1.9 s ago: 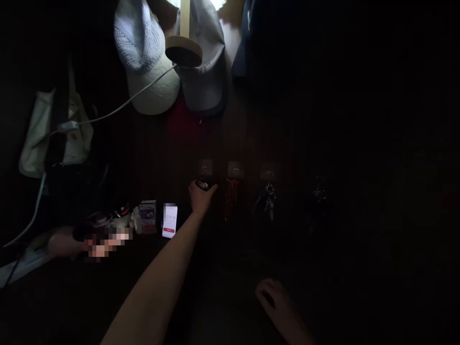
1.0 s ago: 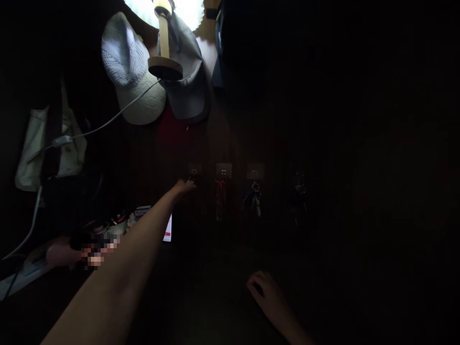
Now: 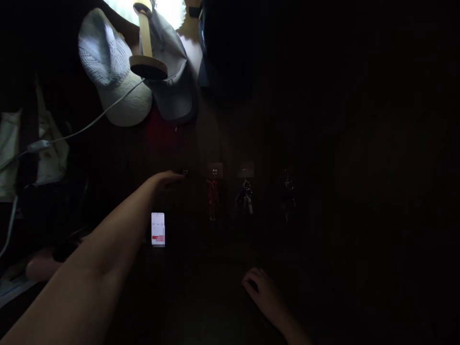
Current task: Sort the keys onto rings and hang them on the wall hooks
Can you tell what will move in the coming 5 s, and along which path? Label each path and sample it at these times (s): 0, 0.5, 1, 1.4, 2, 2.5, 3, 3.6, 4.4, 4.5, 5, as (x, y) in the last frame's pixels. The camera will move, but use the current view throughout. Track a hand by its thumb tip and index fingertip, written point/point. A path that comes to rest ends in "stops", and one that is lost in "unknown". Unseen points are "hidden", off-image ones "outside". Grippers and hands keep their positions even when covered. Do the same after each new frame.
small bunch of silver keys: (180, 178) (177, 188) (180, 237) (182, 280) stops
dark key bunch with ring: (185, 181) (185, 181) (185, 181) (185, 181) (182, 180) (180, 204) (198, 260) hidden hidden hidden hidden
keys on red lanyard: (213, 196) (213, 196) (213, 196) (213, 196) (213, 196) (213, 196) (213, 196) (211, 191) (202, 176) (199, 177) (213, 273)
right hand: (245, 280)/(243, 288) (246, 280)/(243, 288) (245, 280)/(243, 288) (245, 280)/(243, 286) (245, 280)/(243, 287) (245, 280)/(243, 287) (246, 280)/(243, 287) (244, 224)/(235, 218) (228, 182)/(214, 176) (228, 184)/(214, 176) (262, 203)/(251, 191)

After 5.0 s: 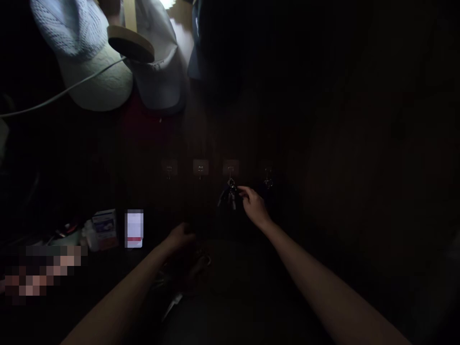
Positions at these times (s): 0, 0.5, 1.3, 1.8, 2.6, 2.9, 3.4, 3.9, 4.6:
key bunch with white fob: (229, 195) (230, 193) (230, 201) (229, 186) (208, 276) (208, 280) hidden hidden hidden
left hand: (197, 237)/(194, 230) (240, 192)/(228, 189) (239, 189)/(237, 192) (234, 173)/(238, 179) (195, 247)/(194, 247) (219, 265)/(224, 260) (264, 207)/(259, 194) (280, 188)/(274, 190) (278, 186)/(273, 191)
right hand: (246, 199)/(236, 187) (236, 208)/(229, 196) (246, 179)/(231, 173) (246, 181)/(233, 177) (268, 250)/(250, 236) (276, 230)/(272, 212) (269, 201)/(272, 189) (270, 207)/(268, 194) (274, 182)/(268, 174)

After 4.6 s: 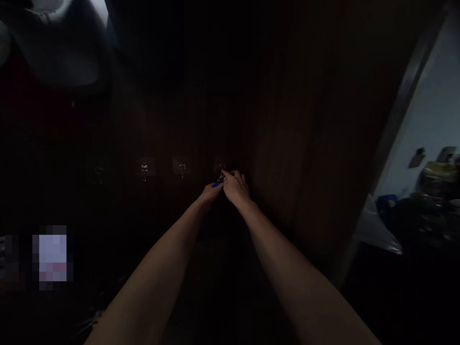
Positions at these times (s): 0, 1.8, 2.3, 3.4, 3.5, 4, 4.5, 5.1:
keys on red lanyard: outside outside outside outside outside (117, 334) (129, 314) (129, 315)
left hand: (229, 182)/(226, 187) (170, 271)/(171, 254) (116, 334)/(136, 296) (116, 318)/(125, 307) (113, 320)/(124, 308) (123, 342)/(137, 338) (124, 334)/(130, 339) (81, 307)/(95, 340)
right hand: (226, 178)/(221, 170) (215, 263)/(200, 242) (177, 301)/(170, 281) (171, 298)/(165, 289) (176, 295)/(170, 293) (169, 314)/(169, 313) (166, 320)/(168, 324) (196, 262)/(191, 296)

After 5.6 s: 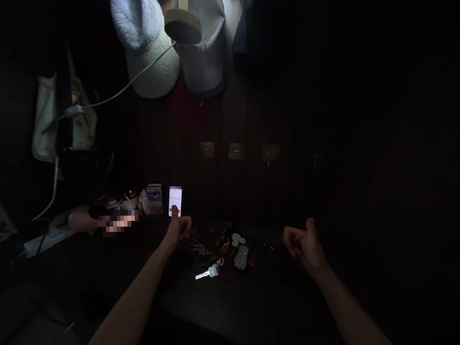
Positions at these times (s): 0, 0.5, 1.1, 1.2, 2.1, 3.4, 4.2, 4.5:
clip keychain with blue tag: hidden hidden hidden hidden hidden (266, 250) (279, 245) (278, 246)
left hand: (175, 207)/(188, 230) (195, 215)/(197, 234) (198, 238)/(204, 236) (190, 230)/(194, 229) (152, 201)/(155, 206) (211, 232)/(213, 229) (214, 228)/(218, 223) (257, 242)/(256, 232)
right hand: (309, 218)/(291, 246) (263, 235)/(260, 246) (266, 255)/(254, 250) (266, 256)/(255, 250) (265, 256)/(255, 249) (272, 251)/(266, 246) (278, 236)/(280, 235) (278, 236)/(278, 237)

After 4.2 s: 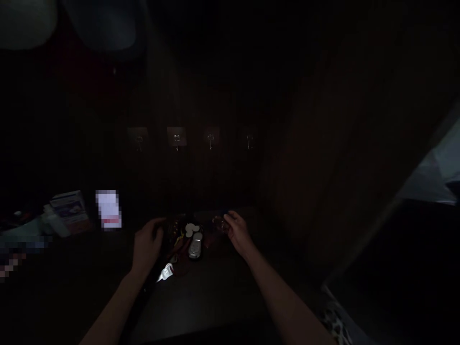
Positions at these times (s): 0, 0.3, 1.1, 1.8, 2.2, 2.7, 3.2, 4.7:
clip keychain with blue tag: (226, 223) (224, 225) (215, 225) (204, 232) (224, 217) (245, 198) (254, 160) (248, 159)
left hand: (162, 228)/(166, 220) (206, 227)/(206, 217) (210, 234)/(211, 229) (200, 222)/(201, 229) (181, 218)/(186, 218) (181, 219)/(186, 220) (185, 219)/(188, 221) (190, 222)/(193, 220)
right hand: (224, 215)/(227, 213) (224, 216)/(225, 216) (216, 222)/(219, 220) (205, 234)/(207, 231) (224, 215)/(223, 216) (244, 194)/(244, 195) (255, 155)/(256, 157) (251, 203)/(253, 199)

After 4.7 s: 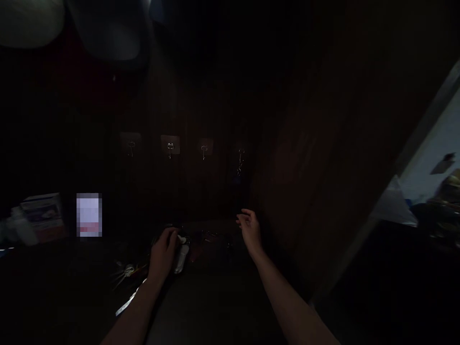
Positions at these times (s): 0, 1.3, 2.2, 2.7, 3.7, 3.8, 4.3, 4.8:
key ring with dark reddish tag: (208, 237) (208, 237) (208, 237) (213, 240) (212, 243) (212, 242) (214, 238) (219, 240)
keys with dark fob: (229, 245) (226, 256) (210, 242) stops
left hand: (176, 232)/(179, 231) (188, 251)/(191, 246) (179, 247)/(185, 242) (200, 253)/(200, 249) (190, 246)/(193, 241) (194, 244)/(198, 240) (208, 250)/(211, 242) (205, 246)/(212, 243)
right hand: (239, 214)/(241, 211) (231, 242)/(224, 241) (230, 234)/(228, 239) (210, 245)/(210, 242) (212, 237)/(210, 240) (211, 235)/(210, 240) (216, 229)/(215, 232) (222, 225)/(221, 229)

